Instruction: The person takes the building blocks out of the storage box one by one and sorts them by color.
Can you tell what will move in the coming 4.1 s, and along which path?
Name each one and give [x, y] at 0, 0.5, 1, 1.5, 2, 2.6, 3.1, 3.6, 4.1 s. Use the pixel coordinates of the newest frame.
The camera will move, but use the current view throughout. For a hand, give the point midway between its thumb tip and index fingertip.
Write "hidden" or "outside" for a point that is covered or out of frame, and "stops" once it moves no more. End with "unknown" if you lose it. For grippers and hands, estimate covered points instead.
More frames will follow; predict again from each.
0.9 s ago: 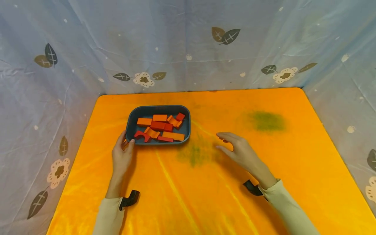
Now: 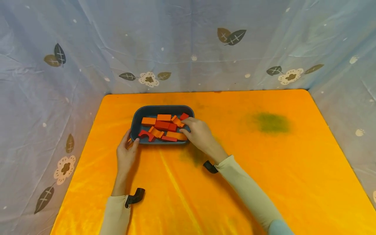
orange arch block: [178, 121] [177, 121] [176, 121] [176, 121] [175, 120] [177, 119] [196, 113] [210, 116] [212, 119]
right hand: [180, 127] [182, 129] [183, 128] [182, 128] [182, 126] [180, 119] [202, 113] [217, 115] [217, 118]

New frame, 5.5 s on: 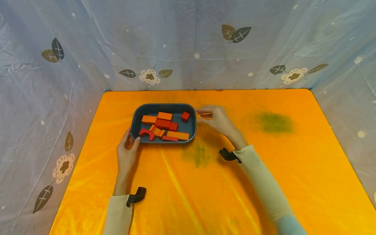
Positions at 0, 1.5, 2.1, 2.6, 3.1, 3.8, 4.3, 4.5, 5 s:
long flat orange block: [178, 135] [175, 133] [176, 132] [188, 121] [225, 115] [234, 120] stops
right hand: [197, 116] [183, 133] [180, 131] [197, 119] [236, 113] [244, 118] stops

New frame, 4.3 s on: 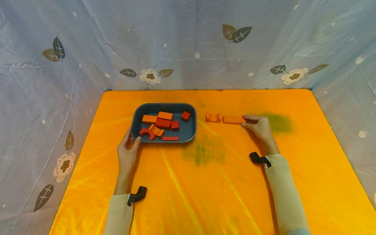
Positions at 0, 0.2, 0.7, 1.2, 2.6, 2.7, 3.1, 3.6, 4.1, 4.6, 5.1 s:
orange rectangular block: [165, 116] [165, 116] [165, 116] [165, 116] [164, 116] [164, 116] [164, 116] [164, 114] [173, 108] [205, 103] [232, 109]
right hand: [244, 120] [244, 120] [245, 120] [238, 112] [167, 116] [168, 116] [169, 116] [169, 113] [178, 106] [211, 102] [239, 108]

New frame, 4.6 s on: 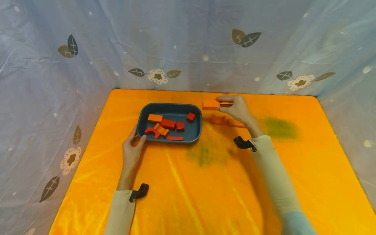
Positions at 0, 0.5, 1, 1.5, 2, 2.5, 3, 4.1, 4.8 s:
orange rectangular block: [211, 105] [238, 112] [253, 118] [260, 123] stops
right hand: [217, 104] [244, 111] [261, 117] [269, 122] [269, 123] [260, 111] [215, 113] [164, 135] [167, 130]

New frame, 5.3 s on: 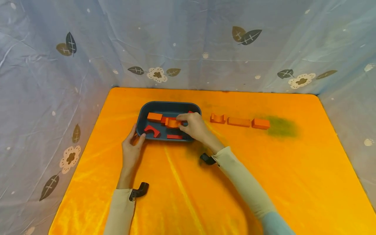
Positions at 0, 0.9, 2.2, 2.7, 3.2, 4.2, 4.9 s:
orange arch block: [173, 123] [233, 114] hidden hidden [279, 128] stops
right hand: [177, 123] [239, 113] unknown

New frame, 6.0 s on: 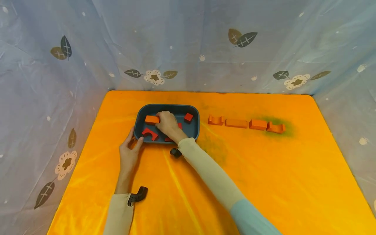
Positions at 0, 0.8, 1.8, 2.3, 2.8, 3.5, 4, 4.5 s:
orange rectangular block: [152, 120] [154, 116] [204, 118] [260, 116] [276, 123] [295, 131] [294, 131] hidden
right hand: [156, 120] [157, 115] [210, 116] [268, 116] unknown

